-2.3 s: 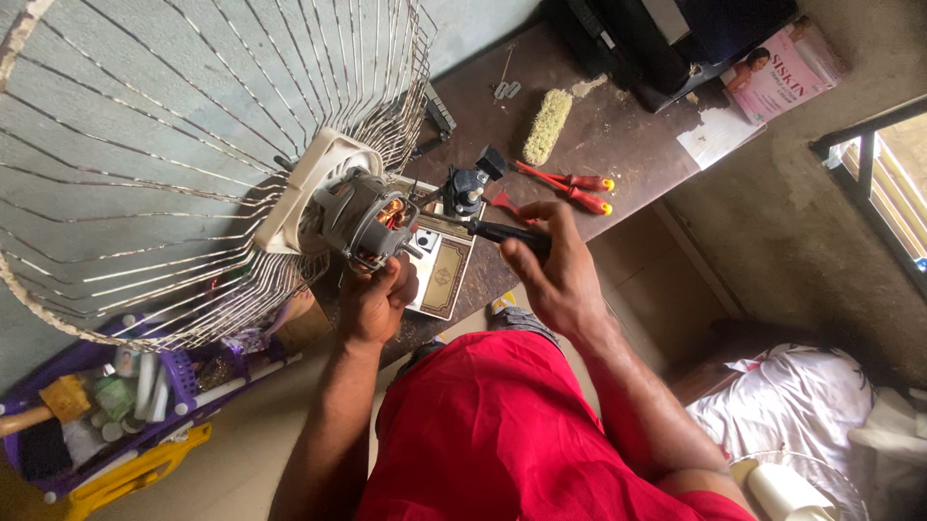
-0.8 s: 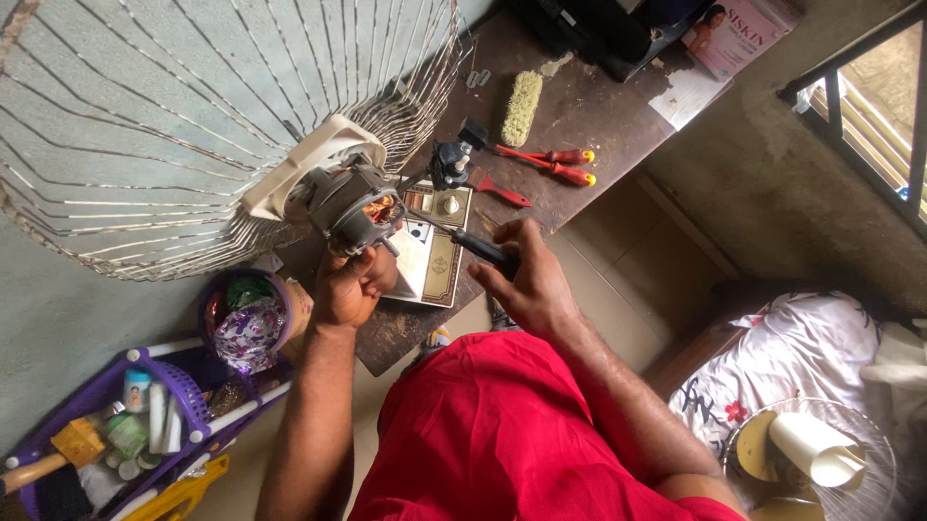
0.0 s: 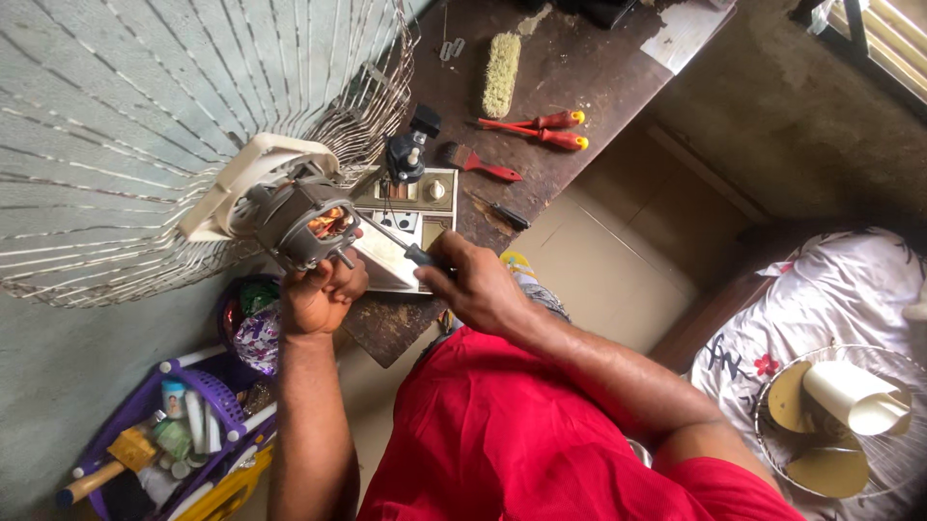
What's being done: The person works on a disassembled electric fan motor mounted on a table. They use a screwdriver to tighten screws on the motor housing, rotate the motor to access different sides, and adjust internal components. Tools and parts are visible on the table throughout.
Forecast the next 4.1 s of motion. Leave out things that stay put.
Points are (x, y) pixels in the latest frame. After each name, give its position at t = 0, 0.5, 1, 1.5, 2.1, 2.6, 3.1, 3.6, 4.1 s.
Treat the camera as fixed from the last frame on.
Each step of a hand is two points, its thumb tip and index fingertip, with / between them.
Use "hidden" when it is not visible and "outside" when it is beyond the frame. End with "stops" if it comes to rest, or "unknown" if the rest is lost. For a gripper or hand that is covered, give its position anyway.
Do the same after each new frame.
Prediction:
electric fan with exposed motor and wire guard: (282, 217) (285, 215) (284, 218) (284, 218) (283, 221) (289, 225) (287, 227) (288, 203) (289, 200)
black-handled screwdriver: (411, 252) (406, 260) (405, 257) (403, 259) (403, 264) (407, 271) (414, 271) (419, 233) (426, 192)
left hand: (320, 266)/(357, 232) (316, 269)/(354, 238) (318, 273)/(356, 240) (319, 273)/(355, 241) (315, 274)/(353, 244) (371, 269)/(385, 246) (370, 247)/(384, 244) (365, 260)/(372, 248) (301, 262)/(356, 279)
right hand: (420, 272)/(435, 267) (413, 259)/(407, 268) (406, 258)/(417, 266) (402, 253)/(410, 261) (393, 242)/(392, 260) (387, 235)/(393, 270) (389, 255)/(390, 268) (455, 267)/(451, 242) (460, 202)/(464, 183)

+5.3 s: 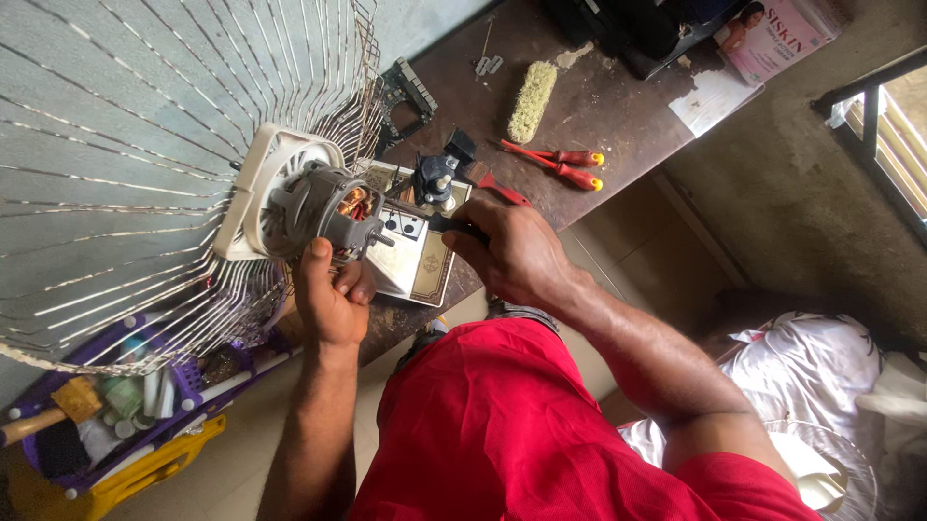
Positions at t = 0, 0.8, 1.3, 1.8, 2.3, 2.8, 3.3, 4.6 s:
electric fan with exposed motor and wire guard: (313, 203) (311, 202) (322, 198) (322, 198) (336, 185) (341, 182) (335, 185) (332, 189)
black-handled screwdriver: (439, 221) (448, 225) (492, 281) (438, 290) (463, 220) (461, 203) (464, 202) (452, 254)
left hand: (314, 242)/(344, 243) (327, 241)/(348, 245) (355, 273)/(397, 263) (376, 276)/(418, 249) (385, 250)/(374, 203) (388, 242)/(382, 186) (391, 252)/(387, 188) (376, 227)/(360, 202)
right hand: (451, 244)/(456, 228) (461, 238)/(464, 252) (476, 310)/(473, 299) (414, 316)/(408, 302) (419, 233)/(419, 222) (420, 206)/(422, 195) (425, 201)/(424, 198) (444, 278)/(452, 254)

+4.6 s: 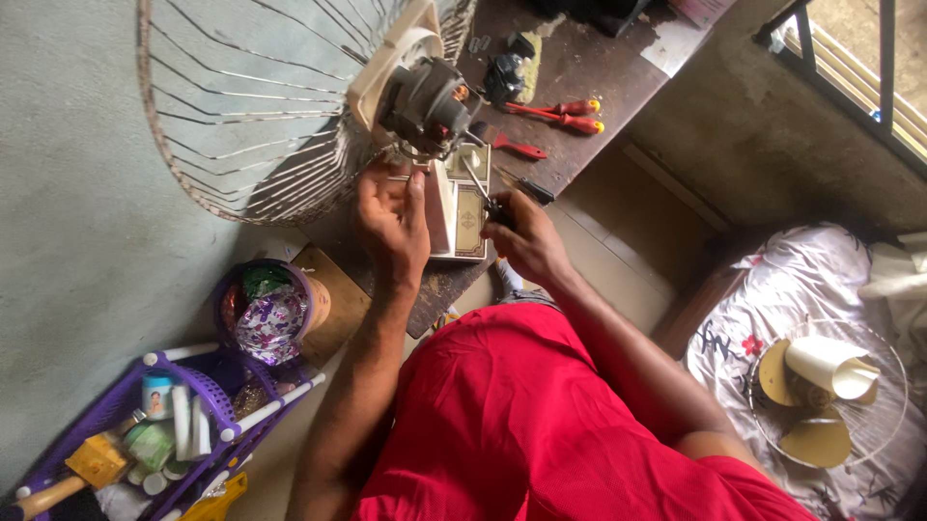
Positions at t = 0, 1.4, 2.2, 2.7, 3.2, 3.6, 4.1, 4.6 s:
black-handled screwdriver: (488, 203) (480, 191) (482, 192) (484, 186) (489, 182) stops
left hand: (422, 176)/(402, 157) (418, 156)/(400, 145) (420, 155)/(401, 146) (421, 159)/(403, 145) (422, 163)/(403, 155) (420, 166)/(403, 168) stops
right hand: (485, 226)/(487, 205) (485, 215)/(487, 189) (489, 210)/(489, 184) (507, 204)/(517, 185) (524, 189)/(529, 183) (527, 195)/(535, 195) (518, 205)/(538, 191) (527, 190)/(538, 199)

